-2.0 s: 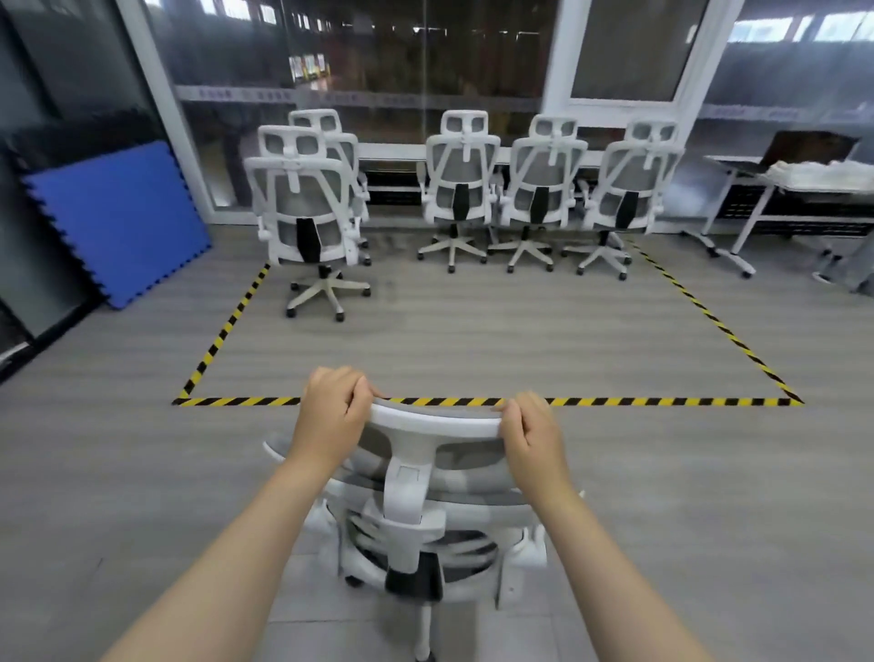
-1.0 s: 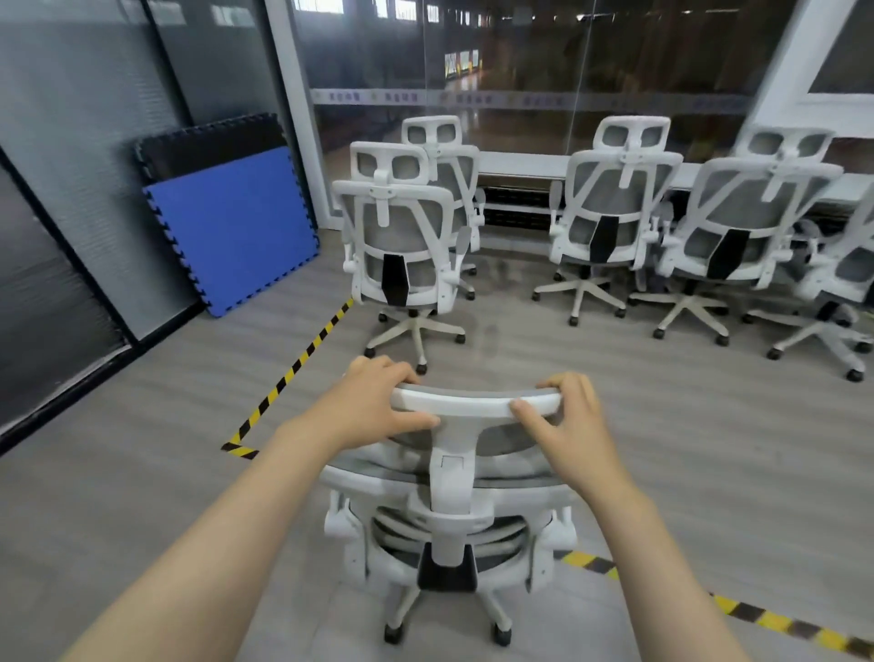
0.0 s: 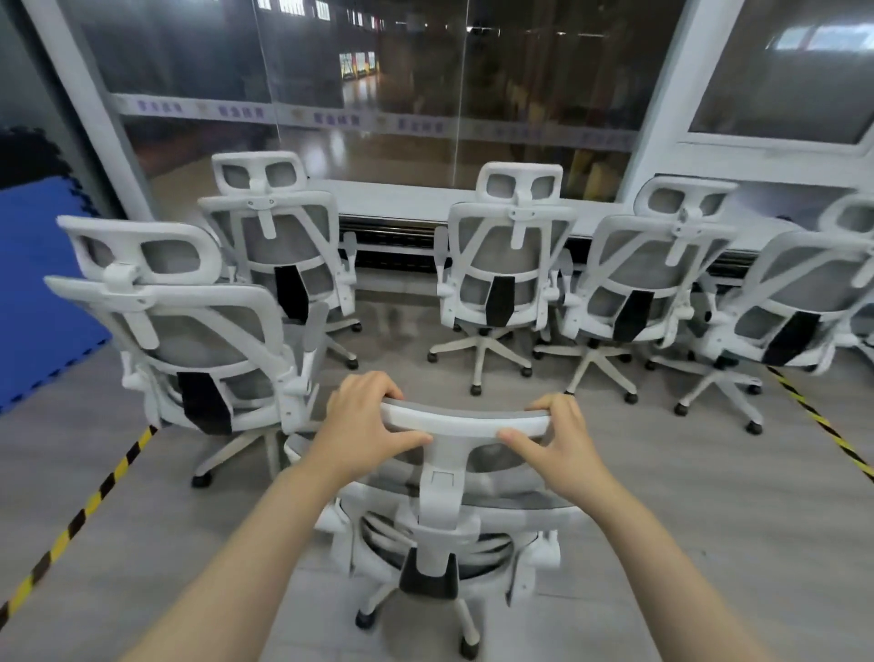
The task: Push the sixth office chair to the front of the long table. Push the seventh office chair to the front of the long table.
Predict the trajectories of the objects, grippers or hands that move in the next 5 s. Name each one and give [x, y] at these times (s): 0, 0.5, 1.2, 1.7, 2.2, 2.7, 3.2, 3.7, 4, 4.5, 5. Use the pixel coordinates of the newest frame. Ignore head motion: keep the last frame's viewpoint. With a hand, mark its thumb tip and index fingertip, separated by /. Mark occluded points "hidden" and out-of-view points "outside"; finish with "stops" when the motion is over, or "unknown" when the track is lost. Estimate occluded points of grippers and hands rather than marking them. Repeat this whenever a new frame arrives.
white mesh office chair: [437, 525] [498, 344] [517, 270] [465, 298] hidden hidden hidden hidden hidden hidden hidden
left hand: [431, 435]/[398, 406] [480, 291]/[466, 283] [469, 263]/[457, 244] [294, 381]/[261, 368] outside unknown
right hand: [499, 432]/[524, 414] [533, 291]/[546, 286] [508, 252]/[501, 234] [341, 336]/[320, 317] outside unknown

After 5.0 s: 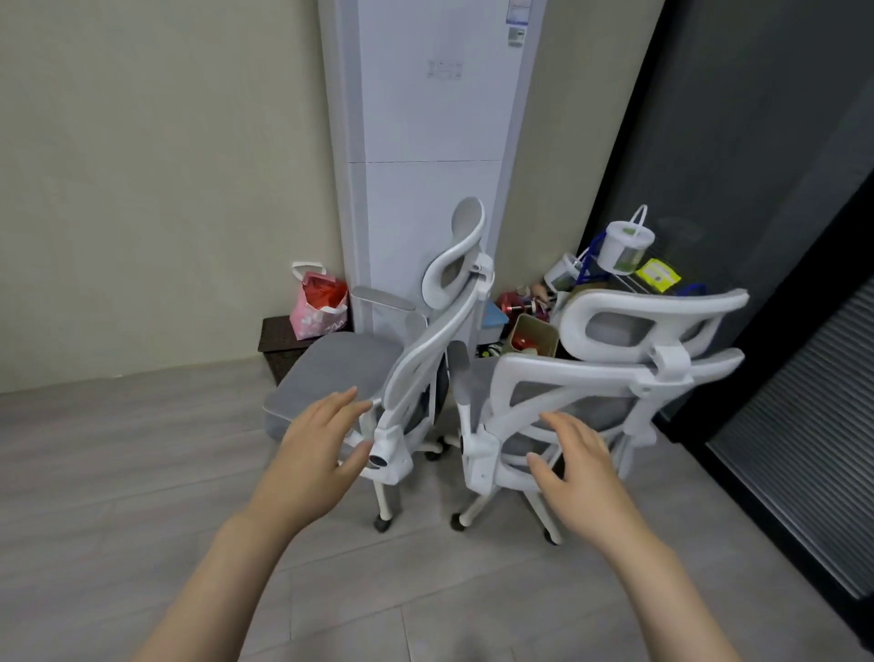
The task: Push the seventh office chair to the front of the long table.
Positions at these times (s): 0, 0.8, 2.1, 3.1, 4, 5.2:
white mesh office chair: [389, 389] [398, 382] [257, 470] outside hidden hidden
left hand: [368, 443]/[370, 406] [449, 276]/[442, 246] [115, 390]/[119, 386] unknown
right hand: [530, 454]/[538, 412] [471, 214]/[475, 207] [263, 275]/[246, 300] outside unknown

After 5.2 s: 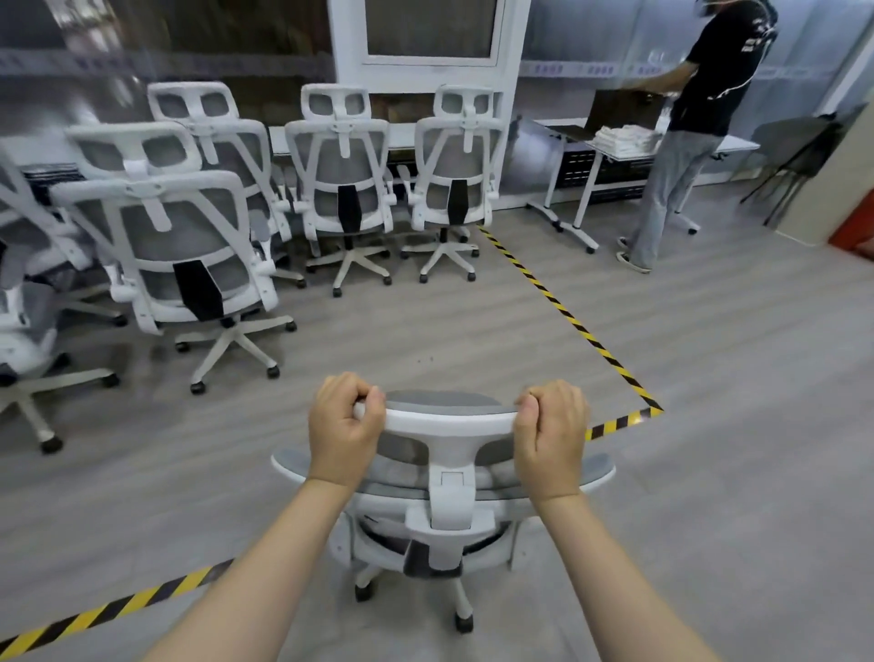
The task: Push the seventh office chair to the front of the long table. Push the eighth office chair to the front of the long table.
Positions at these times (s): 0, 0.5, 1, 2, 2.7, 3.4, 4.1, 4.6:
white mesh office chair: [440, 498] [397, 309] [368, 216] [352, 148] [355, 141] hidden hidden hidden
left hand: [370, 385]/[365, 410] [346, 243]/[348, 258] [327, 173]/[331, 185] [321, 122]/[322, 124] [307, 138]/[296, 126] [139, 254]/[107, 254] outside unknown
right hand: [537, 394]/[526, 410] [454, 242]/[449, 255] [409, 177]/[404, 186] [373, 121]/[370, 125] [330, 125]/[327, 120] [162, 200]/[136, 184] outside outside

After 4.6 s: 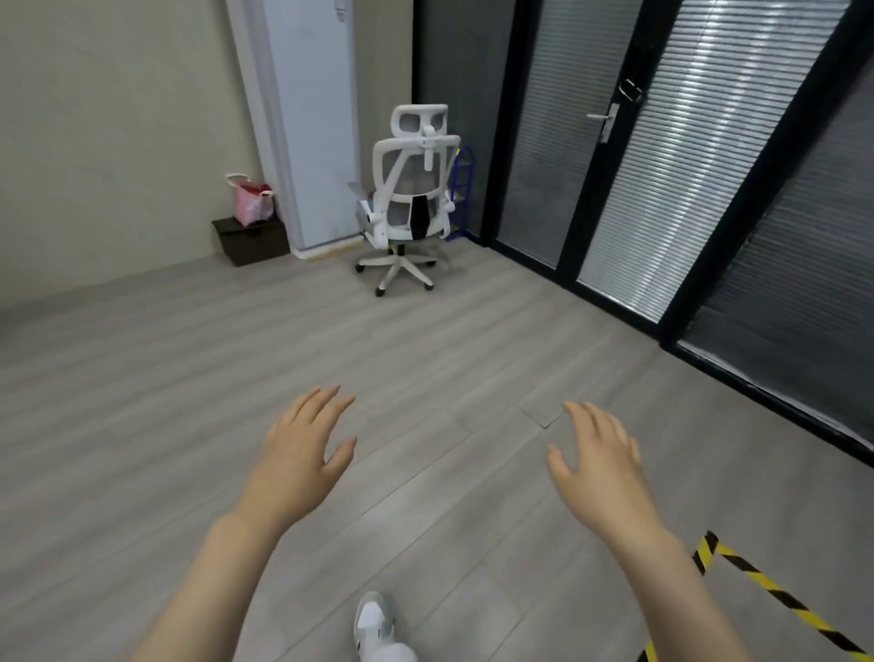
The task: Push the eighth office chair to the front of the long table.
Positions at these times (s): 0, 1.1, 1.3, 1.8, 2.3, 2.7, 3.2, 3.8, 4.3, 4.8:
white mesh office chair: [412, 194] [412, 194] [412, 194] [412, 194] [412, 194] [413, 188] [390, 197] [329, 219] [258, 252] [169, 312]
left hand: [352, 437]/[349, 397] [417, 182]/[416, 172] [414, 173]/[412, 165] [403, 143]/[402, 135] [401, 112]/[399, 106] [402, 100]/[403, 108] [370, 102]/[374, 115] [316, 116]/[320, 126] [240, 133]/[246, 145] [137, 167]/[146, 175]
right hand: [553, 447]/[570, 403] [496, 179]/[503, 168] [488, 172]/[495, 162] [457, 141]/[463, 133] [437, 110]/[438, 102] [430, 99]/[433, 107] [405, 99]/[405, 110] [336, 107]/[338, 118] [243, 120]/[249, 133] [100, 145]/[110, 164]

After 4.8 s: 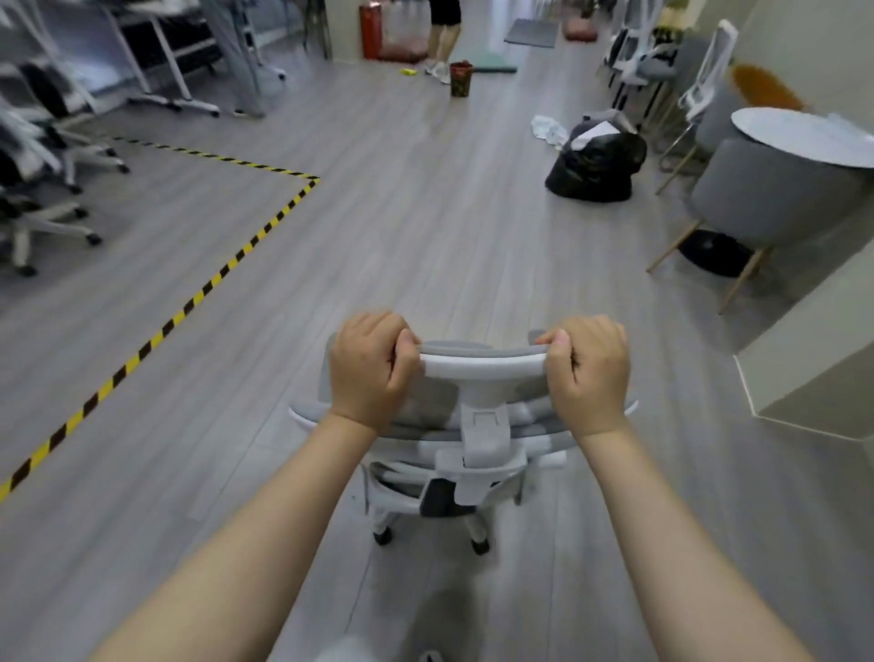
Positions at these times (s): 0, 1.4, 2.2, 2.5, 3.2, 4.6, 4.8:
white mesh office chair: [457, 450] [319, 214] [263, 163] [243, 150] [177, 122] [119, 110] [123, 112]
left hand: [398, 332]/[403, 354] [243, 49]/[245, 67] [185, 9]/[188, 24] outside/[165, 12] outside outside outside
right hand: [569, 329]/[551, 352] [313, 46]/[315, 60] [242, 5]/[245, 19] outside/[220, 9] outside outside outside

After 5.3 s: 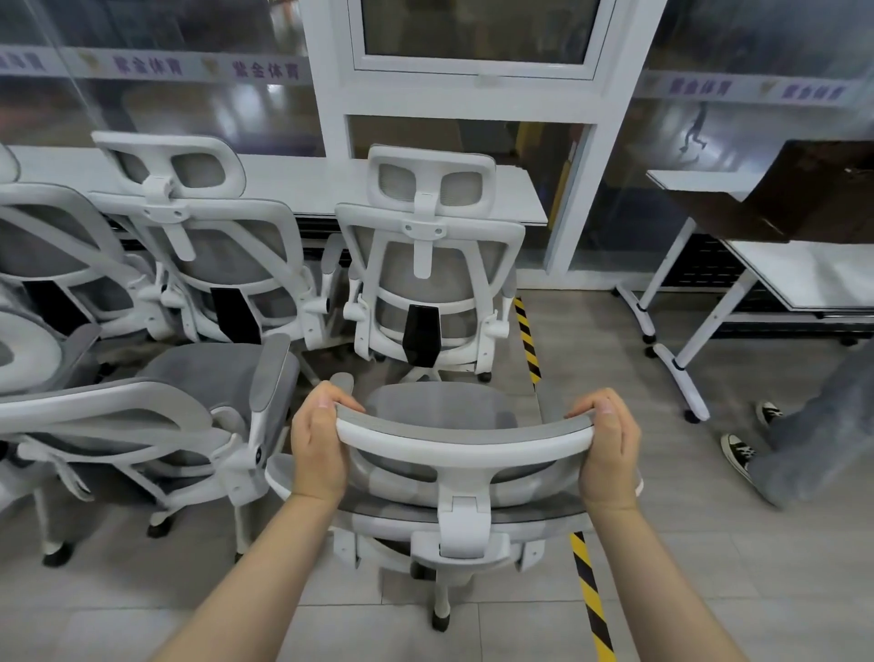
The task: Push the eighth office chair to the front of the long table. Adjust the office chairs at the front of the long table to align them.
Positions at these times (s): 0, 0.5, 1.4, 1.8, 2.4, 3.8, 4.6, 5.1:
white mesh office chair: [448, 498] [448, 498] [411, 488] stops
white mesh office chair: [426, 291] [426, 291] [426, 291] [426, 291] [426, 291] [468, 259] [507, 238] [523, 221]
left hand: [331, 397]/[358, 414] [327, 393]/[360, 408] [748, 439]/[746, 412] [721, 370]/[715, 348] [592, 279]/[582, 267] [456, 203]/[436, 198] [482, 209]/[462, 203] [495, 242]/[470, 230]
right hand: [595, 402]/[569, 422] [597, 406]/[564, 406] [852, 463]/[838, 428] [825, 403]/[821, 379] [638, 274]/[629, 260] [514, 234]/[491, 227] [540, 241]/[514, 230] [546, 233]/[526, 221]

